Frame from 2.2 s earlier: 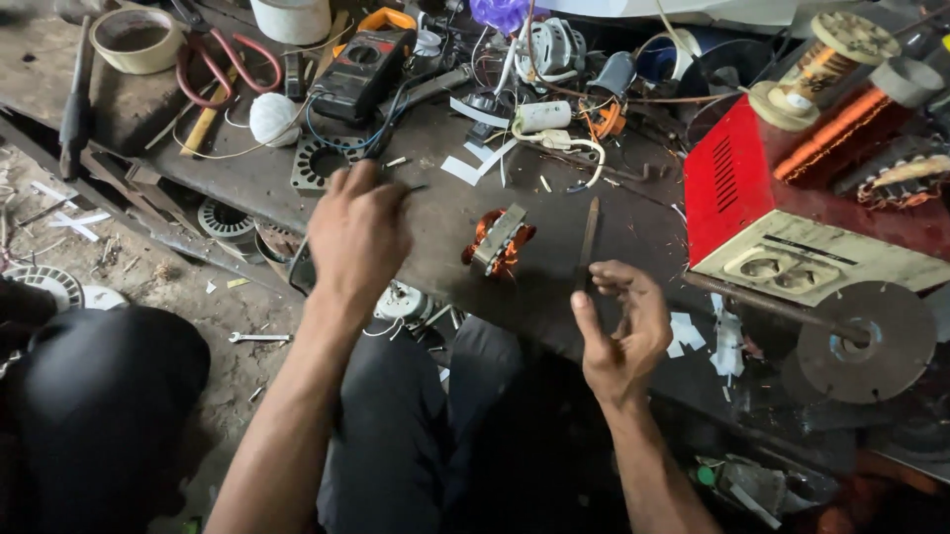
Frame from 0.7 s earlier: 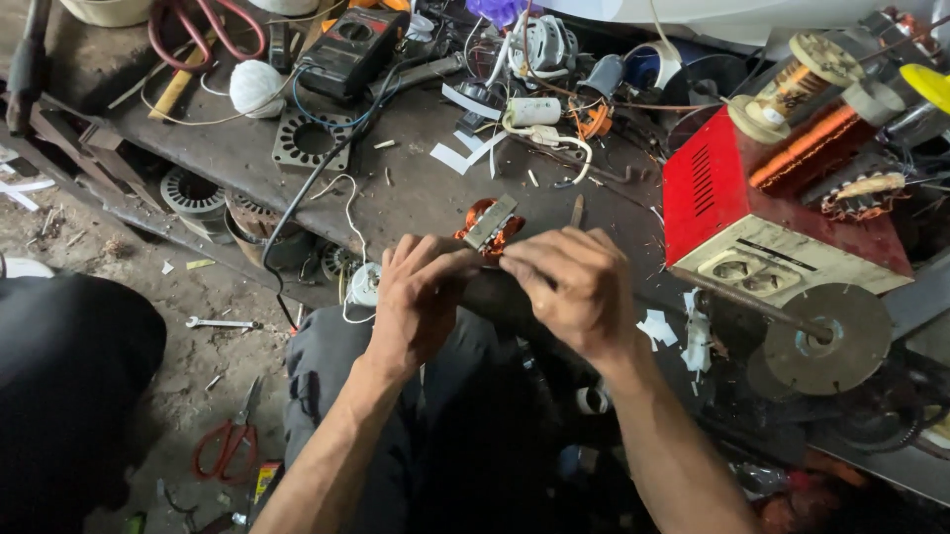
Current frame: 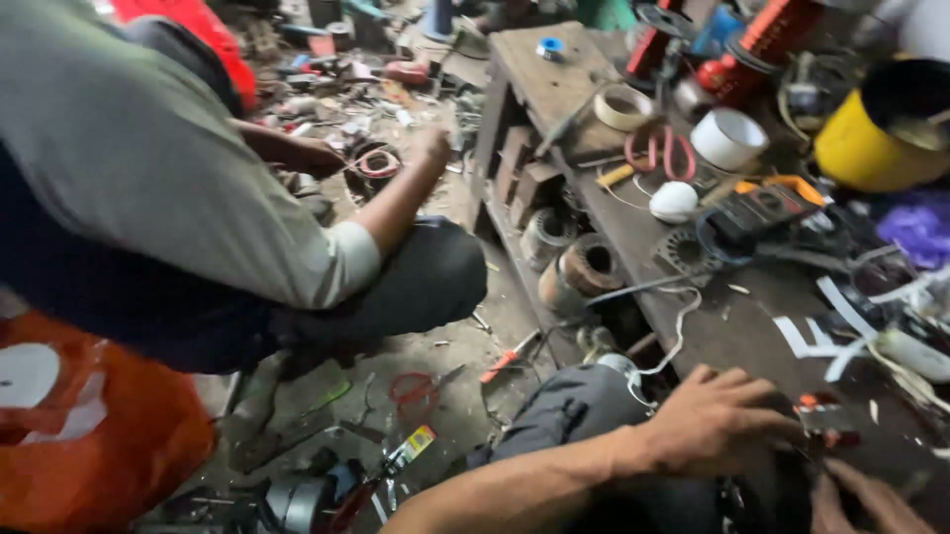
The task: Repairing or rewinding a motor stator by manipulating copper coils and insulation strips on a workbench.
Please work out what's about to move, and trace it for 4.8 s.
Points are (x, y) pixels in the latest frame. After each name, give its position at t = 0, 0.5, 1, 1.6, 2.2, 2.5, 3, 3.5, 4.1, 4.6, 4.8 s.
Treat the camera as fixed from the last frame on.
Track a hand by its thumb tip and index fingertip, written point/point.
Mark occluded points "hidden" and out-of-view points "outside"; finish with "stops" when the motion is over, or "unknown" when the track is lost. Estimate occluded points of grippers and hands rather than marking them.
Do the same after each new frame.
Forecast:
short thin wire piece: hidden hidden hidden hidden hidden hidden (769, 442) (769, 445) (757, 433) stops
left hand: (769, 450)/(796, 429) (782, 451)/(810, 442) (778, 452)/(816, 441) (731, 453)/(782, 450) (761, 435)/(782, 444) (754, 435)/(777, 441) (757, 435)/(773, 439) (752, 433)/(770, 440) (724, 420)/(758, 411) (744, 413)/(741, 415) (740, 415)/(743, 418)

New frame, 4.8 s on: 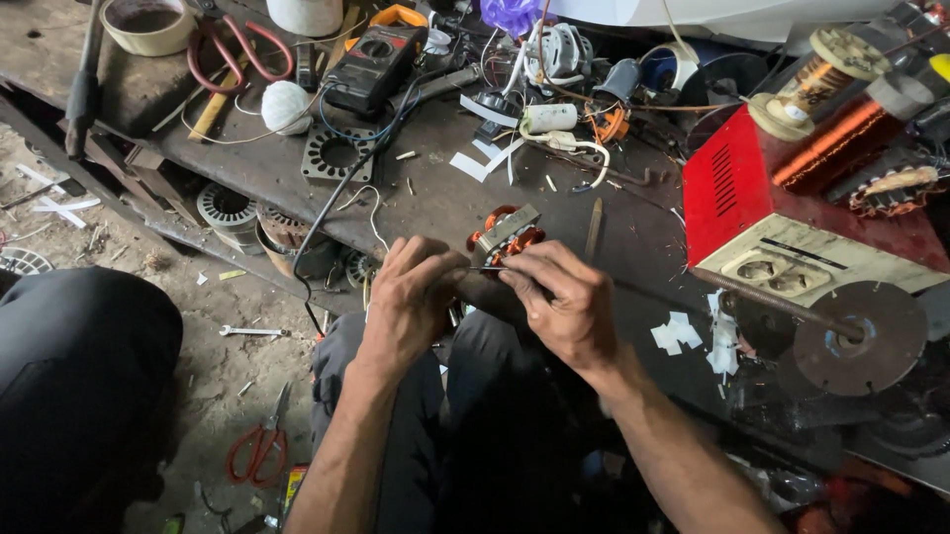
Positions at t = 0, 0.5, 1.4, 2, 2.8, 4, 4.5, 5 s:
small stator with copper coils: (506, 234) (506, 234) (506, 234) (497, 241) (510, 256) stops
thin dark metal bit: hidden hidden hidden (377, 273) hidden (418, 212) (435, 225) (435, 225)
short thin wire piece: (484, 268) (481, 265) (471, 261) (427, 235) (448, 207) (408, 216) (470, 248) hidden
left hand: (465, 269)/(472, 266) (463, 266)/(470, 262) (457, 263)/(452, 264) (402, 237)/(401, 246) (424, 214)/(417, 209) (408, 226)/(400, 202) (455, 266)/(454, 241) (470, 276)/(467, 258)
right hand: (500, 267)/(501, 266) (497, 263)/(500, 262) (498, 257)/(498, 258) (490, 263)/(500, 252) (591, 260)/(590, 257) (601, 312)/(603, 300) (616, 319)/(615, 313) (738, 440)/(742, 432)

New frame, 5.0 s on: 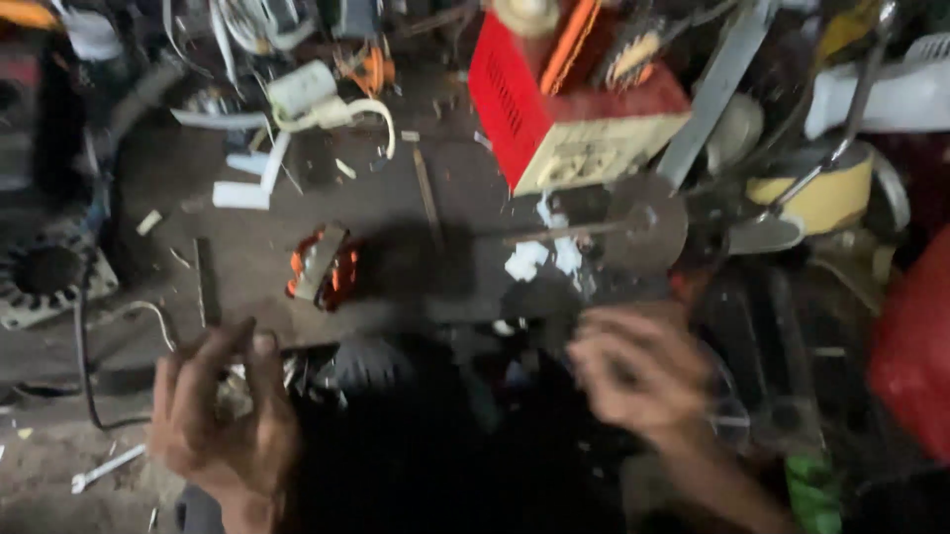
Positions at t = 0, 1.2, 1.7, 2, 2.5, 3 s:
long spool of copper wire: (576, 42) (576, 42) (576, 42) (576, 42) (564, 154) outside
left hand: (262, 340)/(243, 326) (177, 365)/(167, 368) (168, 391)/(162, 394) (179, 372)/(159, 363) (253, 419)/(230, 393) outside/(403, 476)
right hand: (588, 337)/(588, 335) (539, 328)/(534, 293) (667, 11)/outside (653, 11)/outside (895, 284)/(712, 204) (409, 419)/(409, 397)

